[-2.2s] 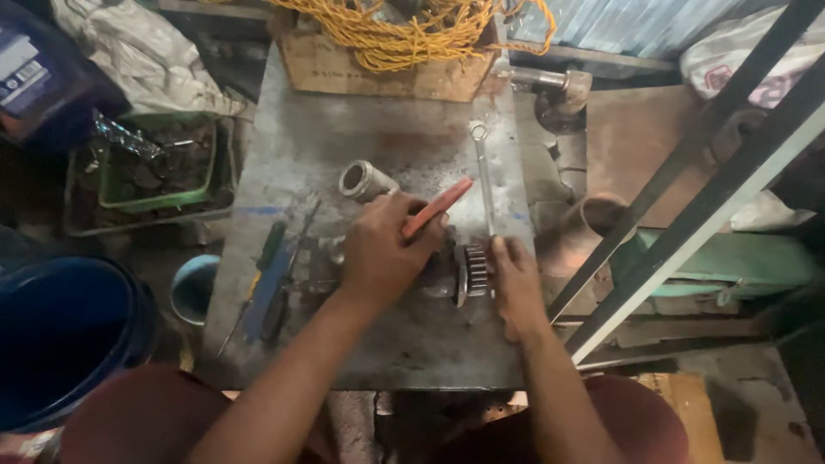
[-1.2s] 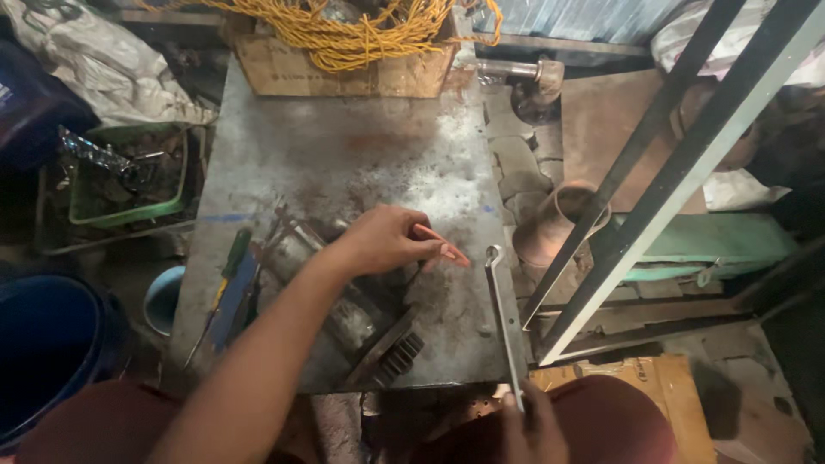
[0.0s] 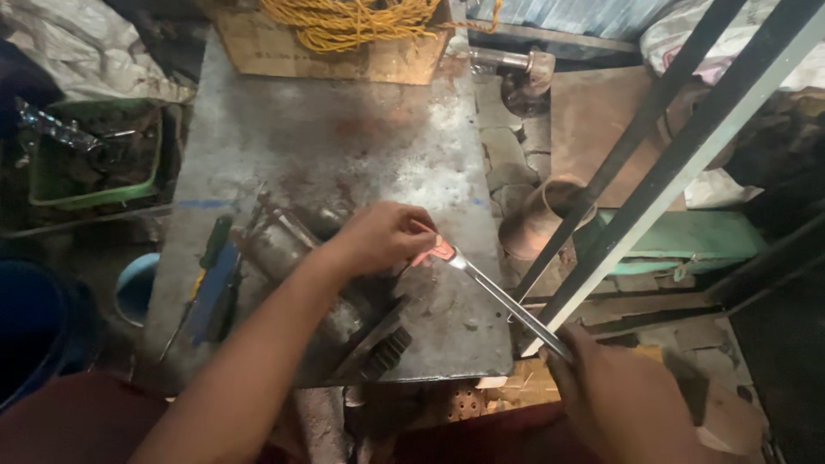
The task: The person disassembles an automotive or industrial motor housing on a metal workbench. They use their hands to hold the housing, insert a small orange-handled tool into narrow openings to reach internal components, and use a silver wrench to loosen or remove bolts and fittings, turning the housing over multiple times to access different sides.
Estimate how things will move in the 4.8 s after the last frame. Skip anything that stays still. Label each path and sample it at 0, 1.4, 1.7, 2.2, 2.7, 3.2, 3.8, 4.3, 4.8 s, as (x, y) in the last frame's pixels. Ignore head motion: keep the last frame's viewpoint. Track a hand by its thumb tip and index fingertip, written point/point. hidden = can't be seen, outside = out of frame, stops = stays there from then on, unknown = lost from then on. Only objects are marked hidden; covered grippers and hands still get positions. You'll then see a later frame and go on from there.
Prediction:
silver ring wrench: (531, 322) (513, 339) (509, 328) (515, 318) (601, 301) (560, 261) (538, 283) (533, 274) (532, 280)
orange-handled pliers: (431, 245) (432, 244) (430, 242) (419, 232) (418, 231) (418, 232) (414, 234) stops
left hand: (439, 233)/(433, 241) (433, 220)/(418, 243) (427, 218)/(418, 241) (414, 205)/(407, 233) (414, 205)/(410, 227) (413, 207)/(408, 231) (412, 208)/(413, 235) (401, 219)/(420, 224) (416, 219)/(428, 213)
right hand: (552, 357)/(561, 332) (525, 367)/(541, 368) (519, 357)/(527, 348) (534, 344)/(543, 332) (578, 286)/(554, 292) (572, 240)/(543, 248) (570, 274)/(534, 280) (571, 268)/(542, 272) (561, 276)/(533, 277)

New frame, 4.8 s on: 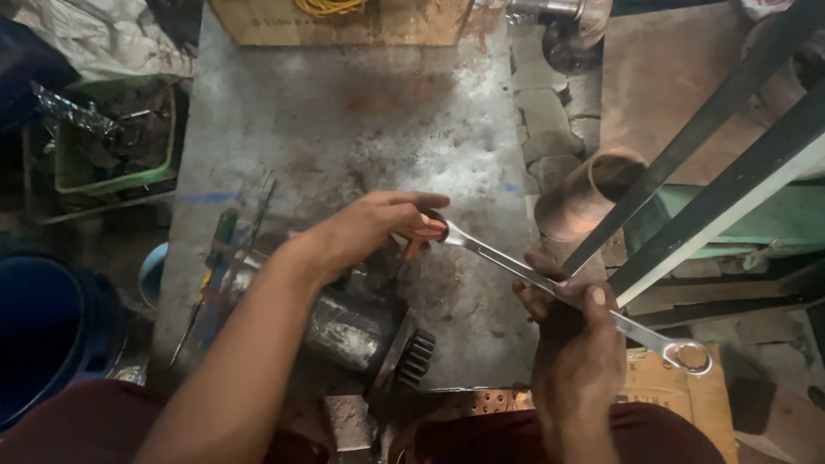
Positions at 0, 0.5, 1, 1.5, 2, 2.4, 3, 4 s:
silver ring wrench: (565, 294) (566, 291) (534, 281) (529, 281) (515, 278) (511, 269) (508, 261) (504, 249)
orange-handled pliers: (421, 233) (419, 232) (413, 235) (416, 234) (410, 233) (403, 213) hidden (403, 220)
left hand: (428, 217)/(445, 205) (419, 212)/(445, 216) (420, 216)/(442, 223) (415, 219)/(438, 225) (416, 222)/(432, 226) (420, 223)/(422, 224) (412, 226)/(411, 225) (403, 208)/(417, 215)
right hand: (600, 293)/(566, 290) (594, 310)/(618, 294) (528, 298)/(565, 321) (525, 290)/(554, 311) (519, 283)/(543, 301) (521, 276)/(541, 292) (524, 245)/(537, 261) (490, 246)/(524, 261)

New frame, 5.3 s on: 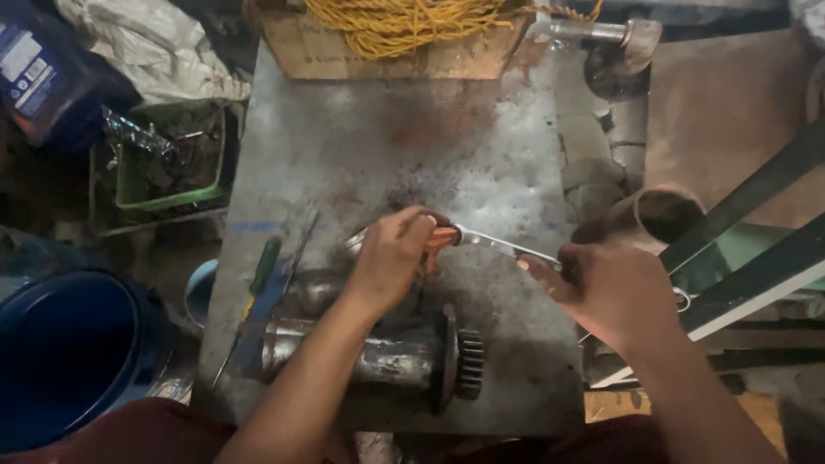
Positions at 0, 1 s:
silver ring wrench: (552, 260) (534, 250)
right hand: (523, 268)/(570, 283) (509, 253)/(548, 268)

